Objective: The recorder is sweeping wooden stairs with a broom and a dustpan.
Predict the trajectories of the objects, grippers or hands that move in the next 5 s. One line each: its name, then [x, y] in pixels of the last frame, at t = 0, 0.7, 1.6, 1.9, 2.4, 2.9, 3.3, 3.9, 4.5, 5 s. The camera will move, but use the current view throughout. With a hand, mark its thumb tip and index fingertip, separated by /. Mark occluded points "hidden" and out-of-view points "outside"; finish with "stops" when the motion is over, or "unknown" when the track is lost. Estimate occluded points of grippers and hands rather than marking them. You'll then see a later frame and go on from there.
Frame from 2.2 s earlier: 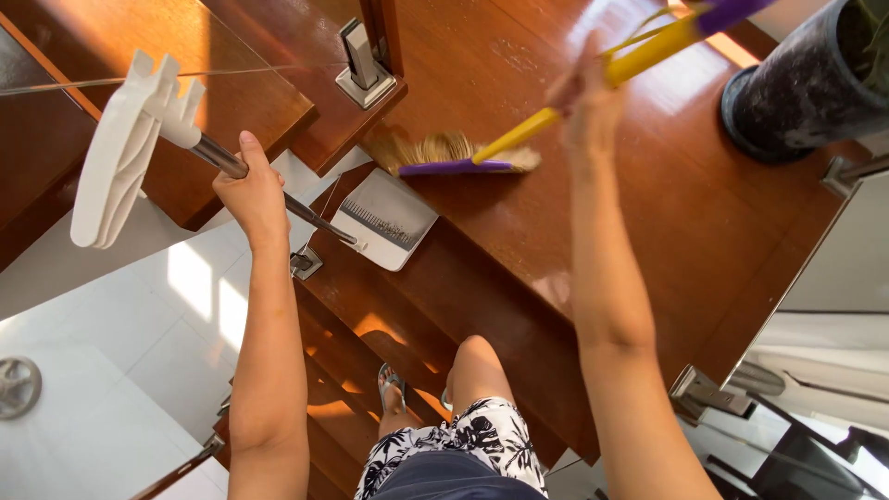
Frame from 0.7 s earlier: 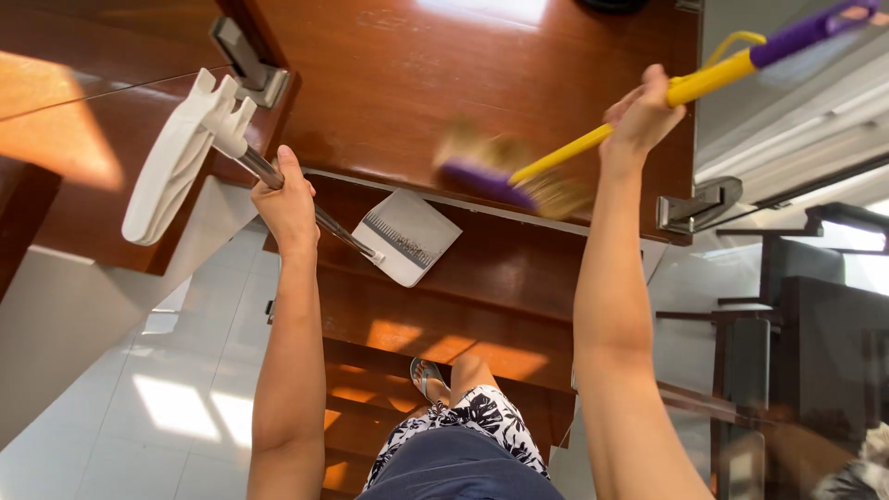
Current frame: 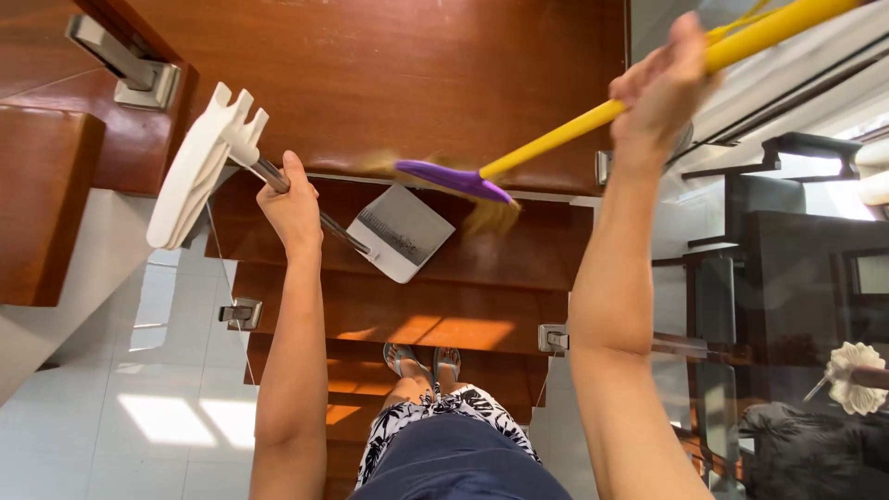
yellow and purple broom: [569, 131] [625, 133] [504, 350] [571, 358] [541, 296] [449, 278] [309, 296] [255, 245] [280, 285] [358, 317]
white long-handled dustpan: [399, 235] [430, 240] [377, 341] [367, 383] [383, 389] [321, 389] [253, 351] [227, 345] [250, 348] [280, 368]
left hand: [288, 153]/[303, 192] [371, 164]/[373, 184] [314, 264]/[322, 293] [288, 316]/[296, 346] [273, 371]/[289, 401] [202, 379]/[231, 397] [176, 332]/[199, 355] [170, 327]/[188, 348] [198, 338]/[216, 358] [219, 348]/[234, 367]
right hand: [696, 20]/[676, 62] [805, 73]/[762, 132] [596, 356]/[564, 360] [655, 372]/[620, 365] [613, 283]/[589, 294] [488, 254]/[474, 272] [331, 246]/[330, 276] [270, 208]/[275, 233] [287, 235]/[299, 259] [400, 276]/[397, 303]

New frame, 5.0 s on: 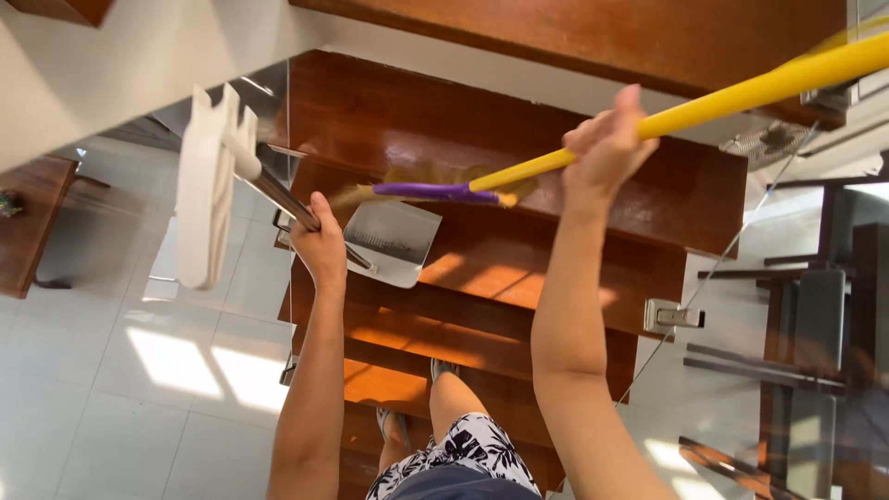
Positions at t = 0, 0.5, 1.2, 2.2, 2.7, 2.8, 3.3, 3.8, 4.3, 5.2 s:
yellow and purple broom: [535, 167] [528, 294] [705, 395] [478, 286] [388, 278] [375, 269] [382, 266] [398, 293] [442, 439] [627, 489]
white long-handled dustpan: [389, 243] [380, 316] [436, 396] [342, 408] [318, 348] [322, 343] [323, 342] [328, 355] [318, 457] outside
left hand: [317, 194]/[330, 230] [302, 248]/[308, 284] [353, 327]/[363, 357] [237, 385]/[257, 411] [270, 329]/[280, 354] [283, 323]/[294, 346] [289, 309]/[298, 324] [287, 309]/[296, 326] [253, 410]/[260, 438] [379, 474]/[375, 499]
right hand: [636, 89]/[613, 140] [643, 282]/[604, 309] [828, 441]/[806, 408] [523, 254]/[507, 273] [430, 245]/[423, 273] [406, 242]/[400, 267] [411, 221]/[408, 248] [431, 243]/[427, 269] [506, 437]/[495, 447] outside/[697, 499]

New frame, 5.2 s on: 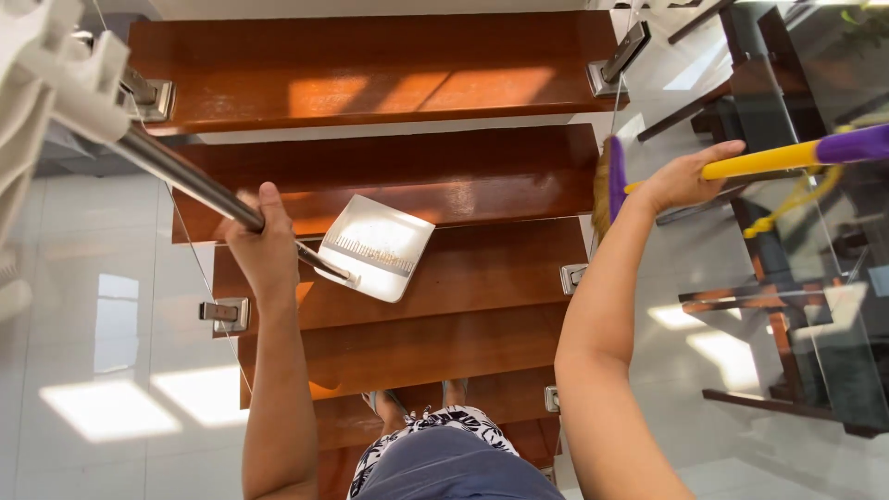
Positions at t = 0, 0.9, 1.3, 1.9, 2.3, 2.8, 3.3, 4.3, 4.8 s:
yellow and purple broom: [633, 187] [434, 163] [267, 190] [221, 117] [210, 114] [240, 179] [278, 286] [462, 390] [578, 346]
white long-handled dustpan: [374, 249] [254, 310] [219, 300] [215, 268] [216, 262] [236, 294] [229, 341] [319, 414] [398, 405]
left hand: [270, 184]/[281, 233] [139, 285]/[165, 317] [149, 280]/[174, 296] [159, 239]/[175, 271] [156, 235]/[173, 263] [161, 248]/[177, 279] [152, 291]/[168, 323] [273, 349]/[272, 384] [346, 353]/[345, 387]
right hand: [745, 140]/[716, 146] [481, 105]/[463, 133] [295, 105]/[287, 136] [226, 34]/[237, 75] [197, 8]/[218, 54] [261, 110]/[278, 149] [295, 220]/[305, 252] [531, 373]/[515, 388] [646, 352]/[619, 350]

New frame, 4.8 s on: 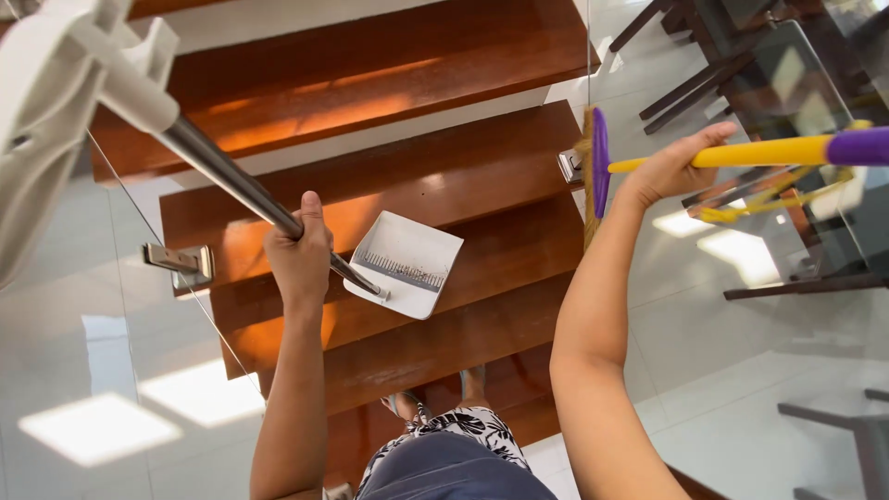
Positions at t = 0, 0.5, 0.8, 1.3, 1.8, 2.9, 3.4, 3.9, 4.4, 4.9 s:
yellow and purple broom: [629, 165] [600, 150] [516, 151] [338, 172] [240, 163] [202, 164] [224, 178] [252, 196] [279, 269] [320, 341]
white long-handled dustpan: [403, 265] [413, 292] [362, 323] [276, 319] [240, 315] [213, 322] [227, 317] [227, 335] [229, 376] [242, 398]
left hand: [312, 197]/[321, 248] [289, 284]/[322, 330] [239, 331]/[278, 369] [214, 319]/[242, 349] [191, 308]/[204, 321] [159, 311]/[178, 327] [166, 298]/[189, 316] [155, 309]/[178, 325] [152, 316]/[172, 340] [168, 347]/[189, 364]
right hand: [733, 127]/[687, 152] [721, 91]/[683, 121] [562, 87]/[546, 106] [383, 92]/[390, 137] [250, 77]/[263, 115] [176, 98]/[204, 127] [213, 88]/[245, 125] [252, 99]/[280, 135] [298, 205]/[314, 234] [350, 295]/[360, 321]

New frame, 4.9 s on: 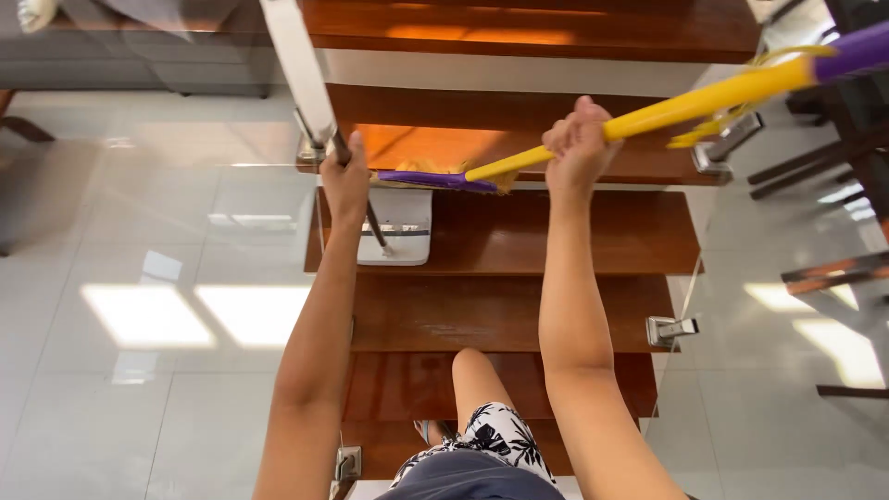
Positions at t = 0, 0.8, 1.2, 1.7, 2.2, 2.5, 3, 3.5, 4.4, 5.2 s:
yellow and purple broom: [521, 160] [834, 281] [695, 251] [743, 240] [485, 229] [412, 202] [407, 214] [431, 216] [511, 238] [668, 458]
white long-handled dustpan: [394, 228] [611, 305] [633, 335] [517, 340] [415, 314] [383, 310] [379, 314] [390, 319] [409, 358] [480, 482]
left hand: [360, 139]/[363, 170] [539, 224]/[539, 267] [532, 288]/[545, 332] [439, 304]/[455, 343] [368, 294]/[379, 322] [352, 292]/[361, 313] [355, 287]/[361, 308] [357, 286]/[366, 305] [374, 302]/[377, 322] [419, 435]/[427, 462]
right hand: [586, 101]/[579, 141] outside [763, 209]/[725, 226] [841, 208]/[820, 204] [509, 168]/[511, 199] [436, 154]/[439, 179] [424, 158]/[426, 172] [445, 160]/[452, 182] [559, 194]/[556, 223] [763, 446]/[729, 465]

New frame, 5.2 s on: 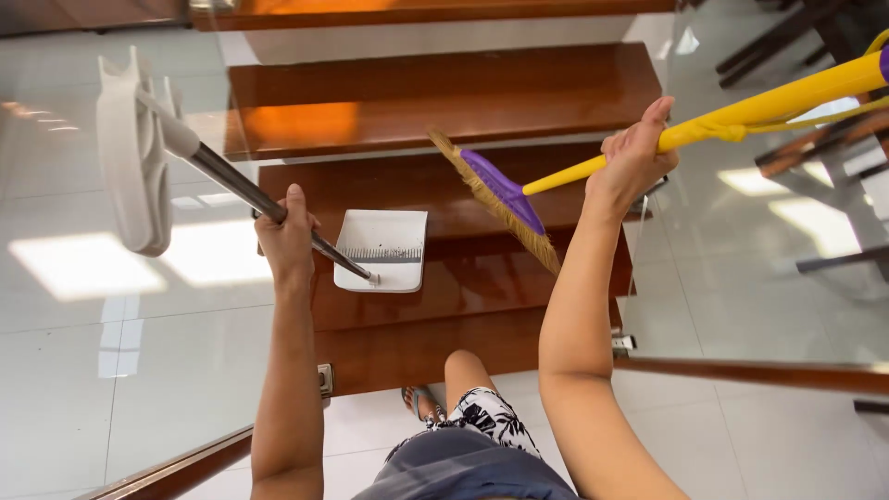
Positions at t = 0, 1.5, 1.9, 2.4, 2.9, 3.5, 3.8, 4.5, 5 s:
yellow and purple broom: [576, 172] [549, 159] [352, 188] [338, 170] [288, 177] [365, 207] [444, 198] [757, 303] [593, 315]
white long-handled dustpan: [381, 251] [349, 311] [316, 298] [304, 293] [293, 303] [332, 314] [360, 330] [480, 367] [479, 426]
left hand: [297, 191]/[312, 226] [279, 283]/[298, 315] [266, 269]/[284, 293] [277, 269]/[278, 290] [263, 260]/[270, 287] [298, 277]/[300, 296] [321, 311]/[324, 323] [427, 340]/[435, 356] [399, 414]/[411, 434]
right hand: [668, 105]/[640, 158] [550, 131]/[535, 137] [358, 113]/[368, 145] [343, 99]/[352, 126] [289, 144]/[303, 143] [386, 134]/[389, 148] [495, 148]/[493, 165] outside/[845, 248] [653, 268]/[638, 271]

